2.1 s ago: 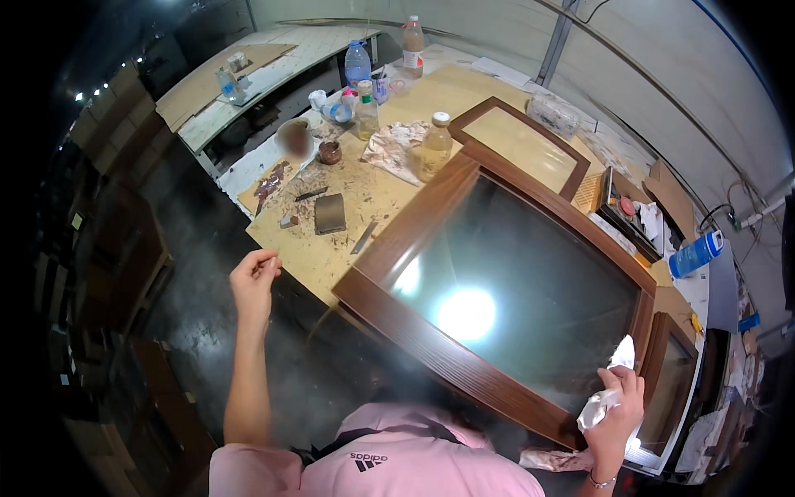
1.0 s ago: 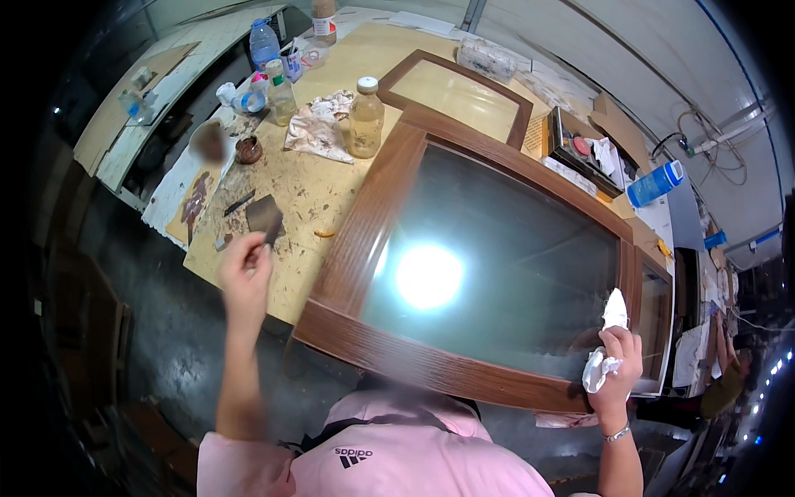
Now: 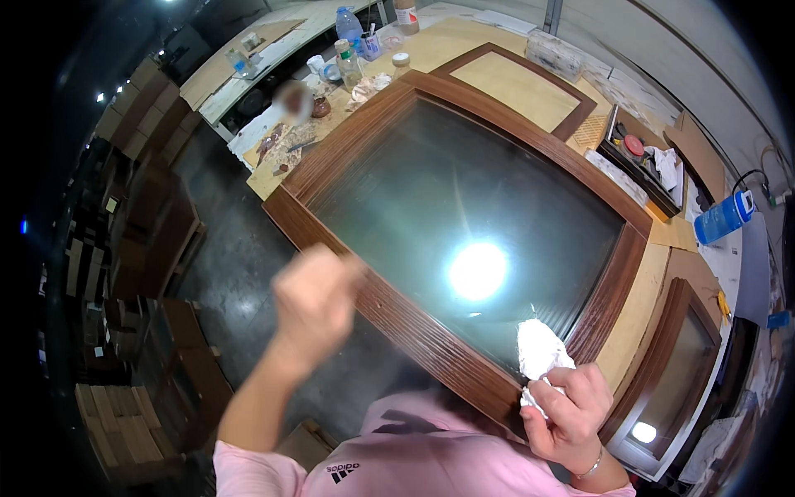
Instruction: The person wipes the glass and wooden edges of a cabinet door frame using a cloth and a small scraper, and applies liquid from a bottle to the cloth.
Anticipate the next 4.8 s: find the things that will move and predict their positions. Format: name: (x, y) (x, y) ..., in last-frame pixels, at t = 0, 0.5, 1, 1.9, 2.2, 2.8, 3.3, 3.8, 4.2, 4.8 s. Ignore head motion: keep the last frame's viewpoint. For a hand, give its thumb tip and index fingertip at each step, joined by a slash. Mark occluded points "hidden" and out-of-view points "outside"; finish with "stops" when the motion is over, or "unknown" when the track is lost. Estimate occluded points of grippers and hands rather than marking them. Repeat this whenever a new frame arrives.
large wooden cabinet door with glass: (462, 224) (465, 228) (464, 228) (483, 257) (483, 257) (451, 235) (451, 225) (458, 227) (453, 224) (460, 223)
white wiping cloth: (542, 357) (572, 339) (547, 352) (611, 344) (616, 348) (546, 357) (555, 354) (554, 356) stops
thin metal blade: hidden hidden (325, 252) (508, 427) (542, 452) (282, 233) (252, 192) (318, 224) (330, 230) (351, 240)
left hand: (327, 263)/(340, 253) (366, 292)/(367, 294) (323, 272)/(328, 269) (492, 421)/(497, 416) (500, 444)/(521, 440) (291, 241)/(288, 239) (254, 203)/(253, 200) (308, 234)/(308, 232) (314, 245)/(314, 239) (353, 277)/(353, 271)
right hand: (528, 406)/(533, 387) (543, 396)/(546, 370) (538, 395)/(542, 376) (619, 366)/(622, 349) (622, 368)/(627, 351) (542, 381)/(555, 381) (550, 380)/(560, 379) (550, 382)/(559, 379) (549, 383)/(556, 380) (544, 386)/(553, 382)

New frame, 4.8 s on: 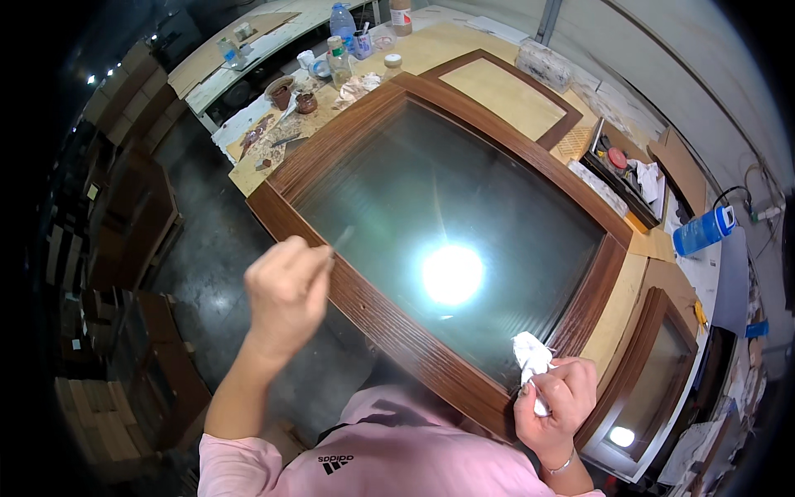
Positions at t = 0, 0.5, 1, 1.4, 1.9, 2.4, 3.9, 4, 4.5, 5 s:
large wooden cabinet door with glass: (445, 226) (449, 228) (446, 225) (446, 225) (464, 216) (468, 228) (452, 232) stops
white wiping cloth: (533, 363) (527, 361) (591, 369) (589, 406) (459, 339) (448, 319) (446, 340) stops
thin metal blade: (343, 239) (304, 234) (273, 231) (248, 200) (288, 188) (288, 188) hidden hidden hidden hidden
small folded sandpaper piece: hidden hidden hidden hidden (260, 174) (267, 147) (302, 224) (289, 211) (307, 230) (309, 228)
left hand: (339, 276)/(340, 270) (435, 381)/(457, 369) (261, 246)/(259, 239) (246, 209)/(248, 205) (267, 176)/(264, 166) (259, 151)/(262, 139) (280, 219)/(300, 209) (276, 215)/(294, 204) (288, 233)/(307, 222) (291, 230)/(309, 221)
right hand: (525, 387)/(535, 383) (524, 386)/(534, 381) (603, 379)/(604, 380) (607, 416)/(606, 418) (452, 350)/(451, 354) (432, 332)/(433, 335) (418, 361)/(435, 352) stops

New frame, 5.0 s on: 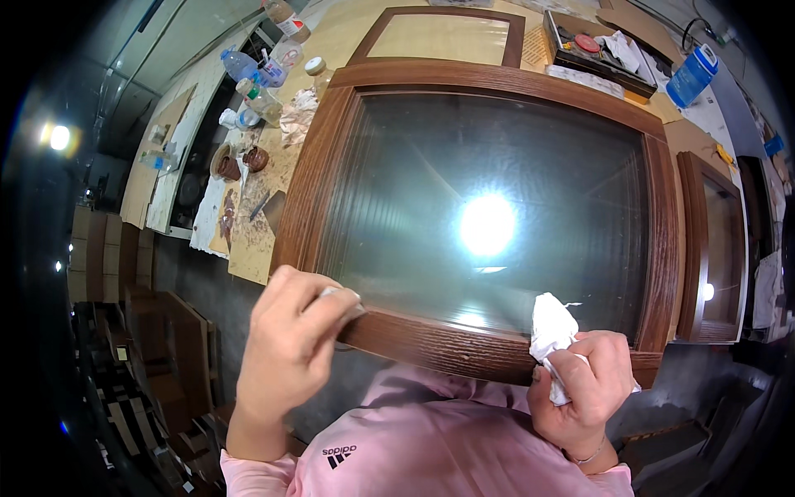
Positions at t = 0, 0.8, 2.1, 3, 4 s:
small folded sandpaper piece: (352, 306) (313, 297) (318, 301) (266, 315) (340, 347)
left hand: (333, 318)/(347, 300) (302, 305)/(314, 290) (307, 303)/(314, 290) (264, 324)/(260, 309) (356, 358)/(344, 347)
right hand: (536, 372)/(552, 355) (537, 374)/(551, 356) (538, 370)/(553, 356) (541, 370)/(555, 358) (550, 359)/(560, 355)

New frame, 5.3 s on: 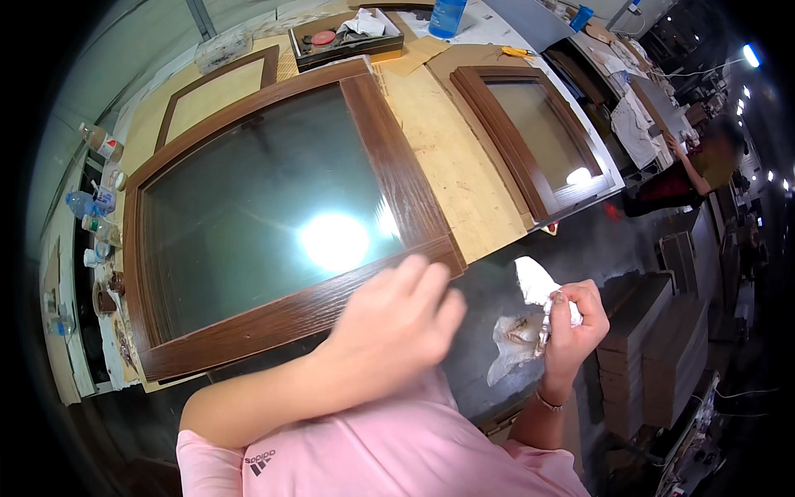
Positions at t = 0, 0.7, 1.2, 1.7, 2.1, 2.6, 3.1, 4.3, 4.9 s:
large wooden cabinet door with glass: (267, 211) (267, 211) (267, 211) (267, 211) (267, 211) (285, 213) (287, 227) (304, 221) (298, 238)
white wiping cloth: (534, 304) (513, 277) (467, 232) (487, 233) (465, 226) (194, 365) (331, 319) (342, 313) (386, 366)
small folded sandpaper piece: hidden hidden (227, 361) (155, 388) (144, 395) (149, 243) (147, 258) (151, 267) (151, 296)
left hand: (425, 323)/(441, 301) (313, 360)/(322, 342) (230, 385)/(224, 370) (165, 399)/(157, 386) (146, 399)/(138, 388) (144, 248)/(151, 235) (145, 257)/(155, 249) (147, 265)/(157, 256) (145, 299)/(156, 286)
right hand: (554, 297)/(556, 295) (535, 266)/(538, 268) (489, 223)/(494, 224) (506, 224)/(510, 230) (485, 221)/(489, 228) (171, 400)/(159, 383) (322, 347)/(329, 331) (319, 295)/(334, 289) (370, 329)/(403, 341)

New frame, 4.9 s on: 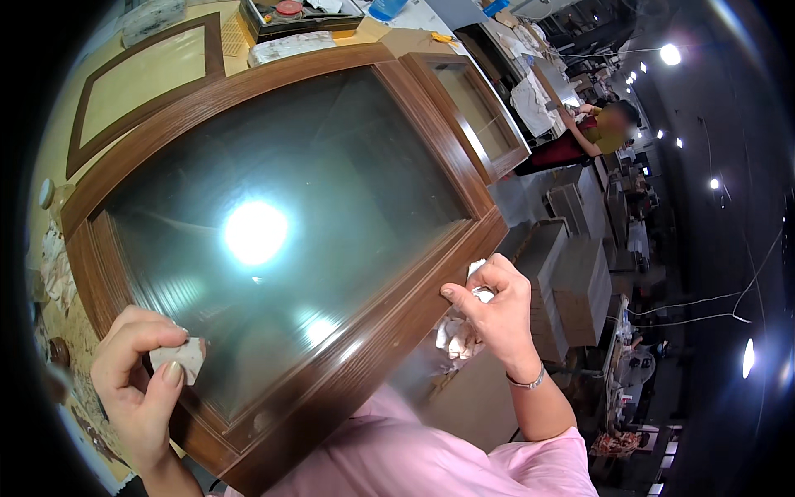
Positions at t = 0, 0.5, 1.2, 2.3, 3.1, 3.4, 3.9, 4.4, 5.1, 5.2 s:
large wooden cabinet door with glass: (286, 230) (283, 226) (266, 212) (341, 144) (353, 156) (293, 192) (278, 200) (297, 206) (312, 195) (313, 195)
white wiping cloth: (466, 317) (458, 311) (454, 255) (463, 178) (466, 182) (446, 203) (445, 209) (451, 206) stops
small folded sandpaper piece: (179, 358) (166, 354) (141, 326) hidden hidden hidden hidden hidden hidden hidden
scraper coated in brown putty: (114, 458) (114, 458) (114, 458) (116, 452) (101, 449) (118, 441) (228, 447) (205, 444) (188, 445) (193, 447)
left hand: (178, 367)/(175, 338) (165, 360)/(163, 333) (131, 328)/(137, 298) (131, 451)/(132, 457) (105, 449)/(104, 445) (104, 424)/(103, 415) (201, 408)/(205, 394) (210, 403)/(210, 388) (215, 405)/(221, 390) (216, 402)/(225, 389)
right hand: (442, 292)/(470, 293) (438, 282)/(470, 290) (454, 213)/(469, 221) (465, 182)/(473, 191) (454, 195)/(464, 208) (435, 204)/(443, 217) (431, 212)/(439, 225) (439, 214)/(446, 226) (444, 212)/(453, 222) (445, 212)/(453, 222)

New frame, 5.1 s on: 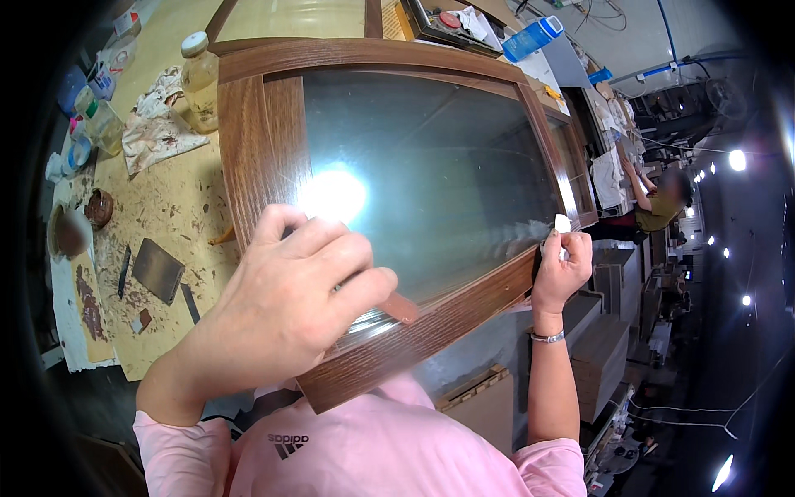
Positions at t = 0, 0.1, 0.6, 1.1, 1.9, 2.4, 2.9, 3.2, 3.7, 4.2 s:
small folded sandpaper piece: hidden hidden (306, 225) (323, 223) hidden hidden hidden hidden hidden hidden
scraper coated in brown putty: (396, 306) (404, 307) (414, 299) (425, 300) (406, 304) (384, 310) (368, 319) (363, 320) (371, 316) (348, 330)
left hand: (346, 308)/(376, 290) (350, 305)/(380, 290) (361, 302)/(394, 284) (376, 295)/(404, 279) (348, 301)/(381, 284) (340, 307)/(357, 291) (328, 314)/(342, 299) (321, 315)/(337, 299) (324, 315)/(341, 299) (301, 324)/(322, 307)

